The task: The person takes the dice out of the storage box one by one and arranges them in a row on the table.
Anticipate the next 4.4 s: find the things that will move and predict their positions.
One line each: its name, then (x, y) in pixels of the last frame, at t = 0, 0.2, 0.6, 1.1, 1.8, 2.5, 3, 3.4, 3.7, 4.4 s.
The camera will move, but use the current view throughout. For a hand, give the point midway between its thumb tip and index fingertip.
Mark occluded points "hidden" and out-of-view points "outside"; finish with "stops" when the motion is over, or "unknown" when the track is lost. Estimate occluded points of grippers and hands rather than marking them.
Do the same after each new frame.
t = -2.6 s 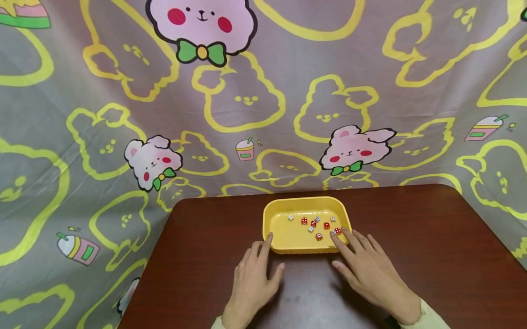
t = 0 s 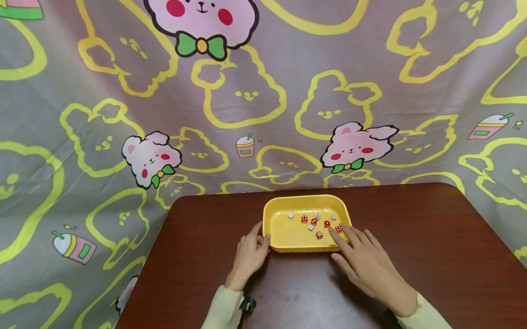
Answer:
right hand: (331, 244) (328, 241) (324, 235) (318, 228) (317, 225) (314, 228) (314, 229) (315, 231) (315, 232) (319, 237)

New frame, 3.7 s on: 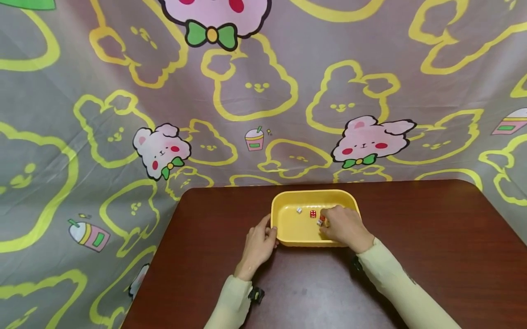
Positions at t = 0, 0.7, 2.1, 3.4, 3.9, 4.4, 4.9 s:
red die with white pips: hidden hidden (325, 222) (322, 219) (319, 216) (316, 220) (313, 223)
right hand: (324, 228) (328, 233) (329, 228) (322, 222) (318, 221) (315, 222) (312, 226)

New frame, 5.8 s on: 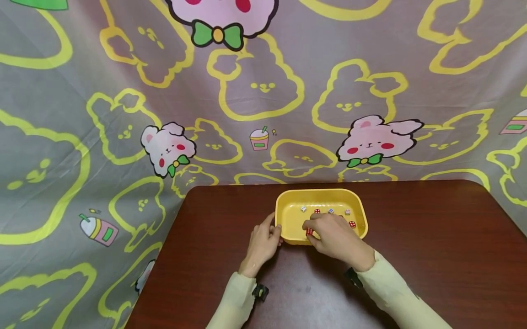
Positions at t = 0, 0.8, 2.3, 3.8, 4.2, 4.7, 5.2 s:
red die with white pips: (310, 232) (301, 242) (294, 258) (295, 262) stops
right hand: (306, 235) (300, 246) (295, 262) (295, 265) stops

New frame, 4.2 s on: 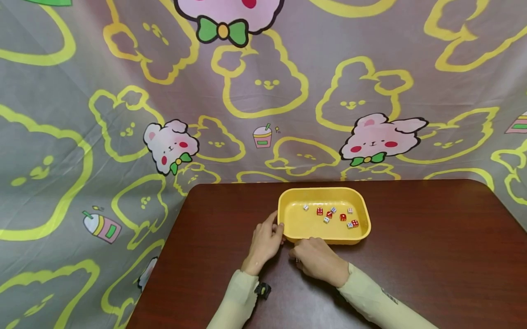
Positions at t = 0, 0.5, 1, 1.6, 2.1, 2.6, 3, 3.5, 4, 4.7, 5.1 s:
right hand: (299, 264) (299, 263) (298, 265) (297, 265) (297, 264) (295, 260) (296, 258) (295, 255) (295, 251) (298, 248) (301, 247)

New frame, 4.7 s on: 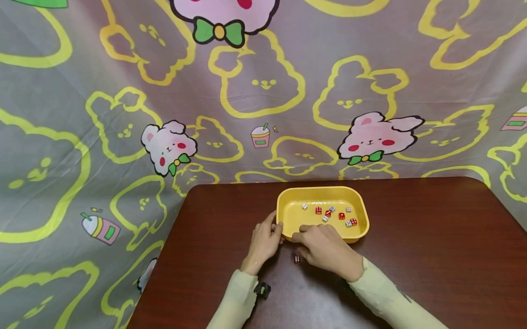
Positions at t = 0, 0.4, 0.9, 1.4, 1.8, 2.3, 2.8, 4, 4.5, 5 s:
right hand: (297, 248) (300, 246) (305, 238) (307, 232) (311, 229) (314, 226) (317, 224) (322, 219) (326, 218) (329, 216)

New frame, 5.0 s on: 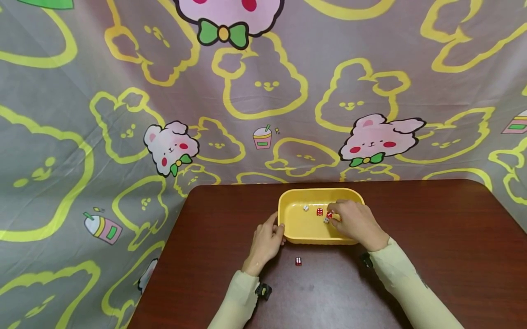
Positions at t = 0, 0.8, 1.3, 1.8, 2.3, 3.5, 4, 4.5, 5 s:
right hand: (331, 217) (334, 217) (335, 217) (337, 218) stops

